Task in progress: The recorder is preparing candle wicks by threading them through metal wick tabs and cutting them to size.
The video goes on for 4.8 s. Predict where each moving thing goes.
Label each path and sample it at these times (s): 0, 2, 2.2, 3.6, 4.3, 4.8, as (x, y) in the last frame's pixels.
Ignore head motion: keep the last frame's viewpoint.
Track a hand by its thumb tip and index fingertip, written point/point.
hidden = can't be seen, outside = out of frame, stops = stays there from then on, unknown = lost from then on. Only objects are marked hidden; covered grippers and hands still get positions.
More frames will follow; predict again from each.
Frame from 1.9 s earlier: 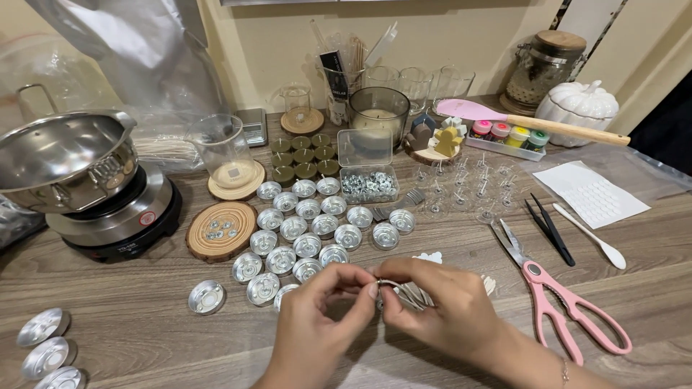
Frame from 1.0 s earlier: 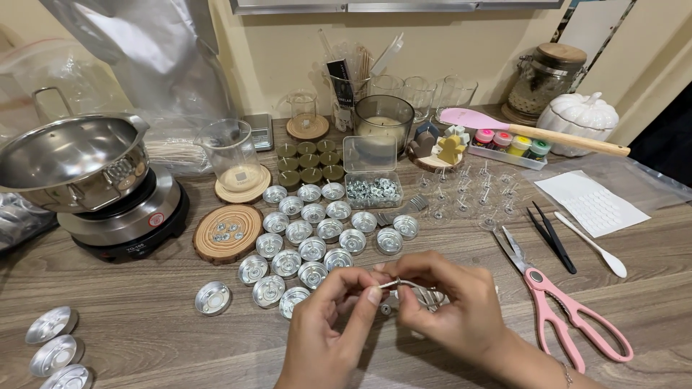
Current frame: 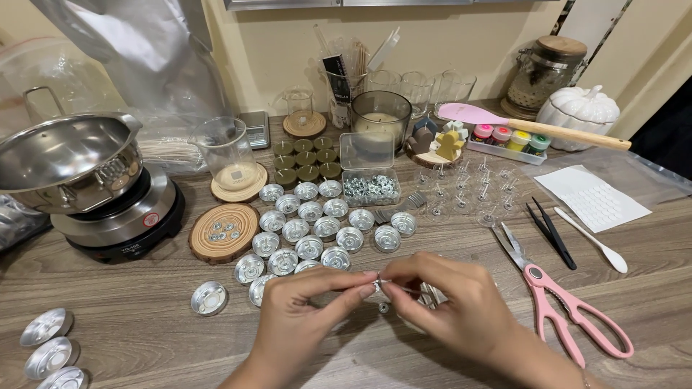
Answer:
pink-handled scissors: (548, 291) hidden (409, 346) (474, 304) (570, 278) (560, 288)
long white wick string: (425, 296) (436, 302) (434, 303) (431, 310) stops
small metal wick tab: (379, 282) (359, 259) (348, 256) hidden hidden hidden
left hand: (362, 291)/(368, 275) (351, 274)/(353, 260) (342, 270)/(346, 259) (240, 225)/(236, 214) (217, 258)/(212, 237) (356, 365)/(352, 361)

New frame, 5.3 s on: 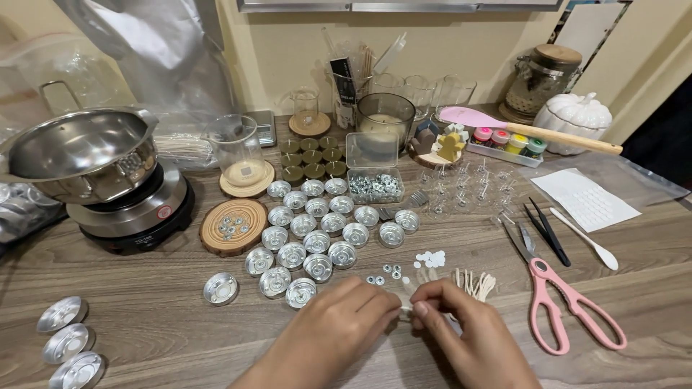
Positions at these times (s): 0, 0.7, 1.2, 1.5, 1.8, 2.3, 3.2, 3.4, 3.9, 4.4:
long white wick string: (430, 292) (437, 293) (427, 301) (428, 302) (433, 305) (431, 317) (416, 296) (417, 296) (417, 295) (416, 308)
small metal wick tab: hidden (392, 278) (385, 274) (387, 275) (387, 280) (393, 293) (372, 274) stops
left hand: (391, 320)/(392, 305) (387, 293)/(389, 284) (373, 277)/(385, 273) (378, 283)/(386, 273) (380, 290)/(386, 276) (384, 303)/(388, 289) (369, 287)/(368, 269) stops
right hand: (420, 312)/(415, 307) (423, 281)/(420, 272) (403, 287)/(406, 277) (404, 290)/(406, 273) (404, 291)/(403, 274) (405, 291)/(397, 298) (385, 279)/(384, 265) (384, 282)/(380, 268) stops

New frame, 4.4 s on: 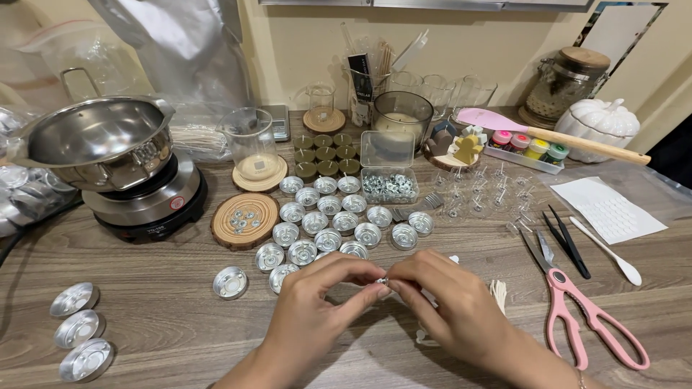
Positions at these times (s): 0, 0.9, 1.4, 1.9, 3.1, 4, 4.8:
pink-handled scissors: (569, 297) (569, 297) (569, 297) (569, 297) (569, 297) (569, 297) (623, 290)
long white wick string: (428, 313) (440, 334) (440, 337) (438, 340) (434, 329) (444, 330) (440, 322)
left hand: (381, 292)/(383, 272) (371, 280)/(373, 269) (371, 284)/(369, 284) (376, 287)/(369, 296) (373, 287)/(382, 271) (378, 292)/(384, 282) (375, 281)/(381, 275)
right hand: (396, 287)/(396, 276) (390, 277)/(386, 267) (385, 291)/(380, 270) (387, 298)/(382, 278) (399, 285)/(391, 266) (549, 298)/(566, 279) (631, 331)/(647, 295)

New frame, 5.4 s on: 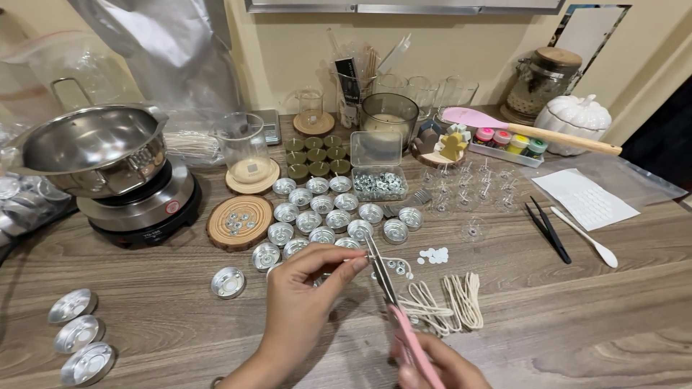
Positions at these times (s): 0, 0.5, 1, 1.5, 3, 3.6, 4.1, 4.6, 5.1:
pink-handled scissors: (402, 324) (382, 312) (382, 311) (383, 306) (533, 261) (539, 279) (544, 288) stops
left hand: (358, 267)/(362, 257) (352, 263)/(356, 254) (354, 261)/(359, 252) (355, 268)/(360, 256) (199, 232)/(195, 228) (205, 237)/(200, 223) (349, 278)/(348, 265) (342, 276)/(358, 277) (344, 283)/(357, 281)
right hand: (399, 366)/(397, 341) (375, 350)/(381, 320) (378, 346)/(385, 315) (381, 340)/(374, 314) (507, 288)/(527, 270) (530, 310)/(574, 287) (471, 344)/(484, 321) (444, 310)/(440, 302) (410, 247)/(410, 239)

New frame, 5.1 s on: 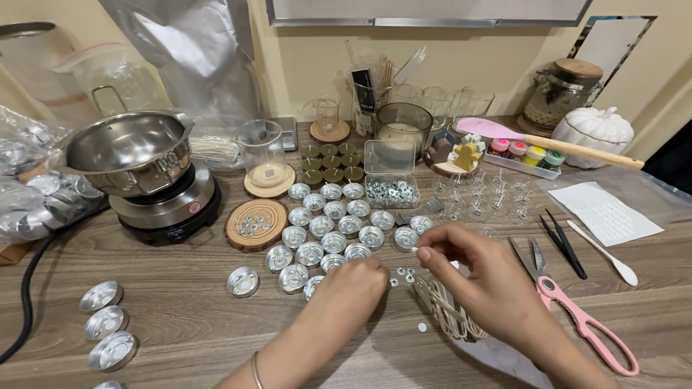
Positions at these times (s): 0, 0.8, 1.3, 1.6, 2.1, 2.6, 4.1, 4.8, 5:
long white wick string: (446, 308) (461, 315) (452, 316) (461, 316) (444, 317) (451, 316) (447, 323) (453, 320) (453, 319)
left hand: (355, 284)/(368, 283) (388, 271)/(395, 271) (384, 271)/(393, 274) (371, 305)/(369, 306) (388, 282)/(379, 268) (387, 281)/(388, 272) (386, 281)/(385, 271) (372, 302)/(368, 299) (374, 299)/(370, 293)
right hand: (420, 250)/(420, 242) (414, 262)/(410, 262) (413, 265)/(407, 268) (421, 249)/(414, 253) (403, 269)/(398, 278) (403, 274)/(397, 280) (402, 276)/(396, 283) (411, 263)/(407, 267) (410, 265)/(407, 268)

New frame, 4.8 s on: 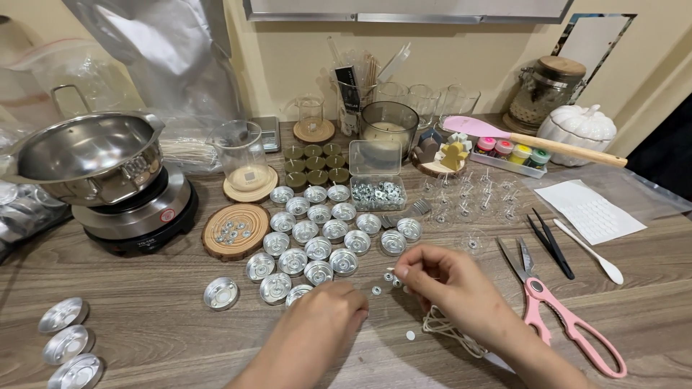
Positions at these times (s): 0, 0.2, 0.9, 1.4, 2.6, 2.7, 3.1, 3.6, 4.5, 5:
long white wick string: (446, 326) (444, 326) (432, 302) (422, 302) (416, 312) (416, 313) (417, 317) (417, 316) (414, 306) (430, 321)
small metal wick tab: hidden hidden (372, 272) (380, 281) (376, 279) (378, 275) (374, 275) (375, 280) (376, 284) (394, 268)
left hand: (361, 315)/(357, 311) (363, 312)/(360, 304) (363, 278)/(374, 275) (371, 284)/(380, 278) (371, 282)/(372, 278) (370, 284)/(373, 278) (366, 288)/(369, 282) (368, 291)/(370, 287) (370, 290)/(371, 293) (377, 288)/(382, 276)
right hand: (402, 272)/(397, 277) (401, 275)/(397, 278) (396, 286)/(396, 275) (392, 288)/(393, 277) (382, 291)/(377, 270) (385, 286)/(379, 267) (387, 285)/(378, 266) (386, 288)/(375, 271) (384, 293)/(377, 274) (405, 271)/(393, 258)

